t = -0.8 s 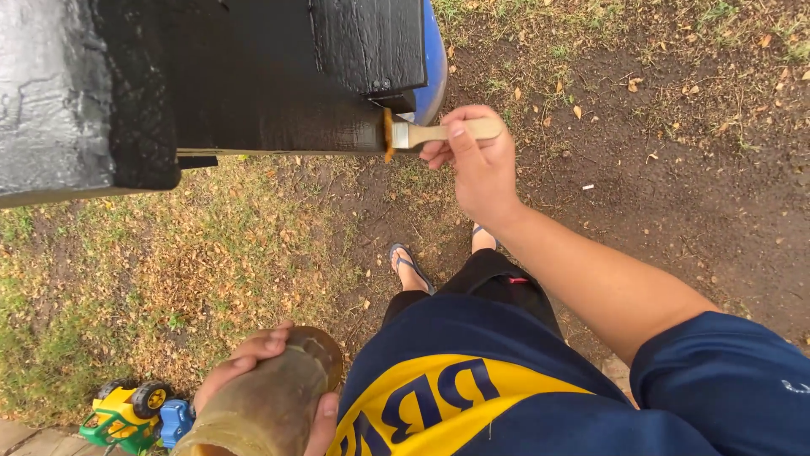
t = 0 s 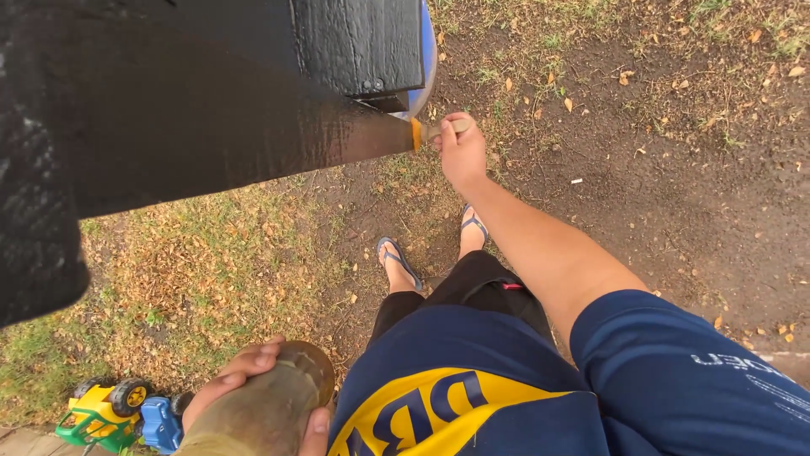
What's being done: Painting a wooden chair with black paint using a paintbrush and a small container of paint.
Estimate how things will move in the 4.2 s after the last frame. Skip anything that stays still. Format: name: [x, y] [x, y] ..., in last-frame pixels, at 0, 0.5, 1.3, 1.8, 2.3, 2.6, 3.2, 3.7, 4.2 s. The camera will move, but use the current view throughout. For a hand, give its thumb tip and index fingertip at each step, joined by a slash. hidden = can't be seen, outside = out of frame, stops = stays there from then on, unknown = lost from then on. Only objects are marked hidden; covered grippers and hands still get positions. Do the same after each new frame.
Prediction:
small wooden-handled paintbrush: [437, 130] [437, 152] [434, 123] [439, 143] [437, 155] [442, 129] [445, 129] [459, 113] [486, 125]
jar of amber varnish: [259, 405] [241, 417] [248, 413] [255, 406] [252, 449] outside outside outside outside
left hand: [314, 410]/[229, 377] [300, 422]/[209, 389] [309, 420]/[230, 373] [307, 421]/[226, 382] [323, 445]/[232, 405] outside outside outside outside
right hand: [446, 124]/[441, 123] [449, 141]/[442, 142] [454, 114]/[440, 118] [449, 138]/[435, 138] [449, 162]/[451, 162] [454, 123]/[449, 125] [459, 122]/[446, 130] [479, 103]/[467, 106] [506, 115]/[491, 122]

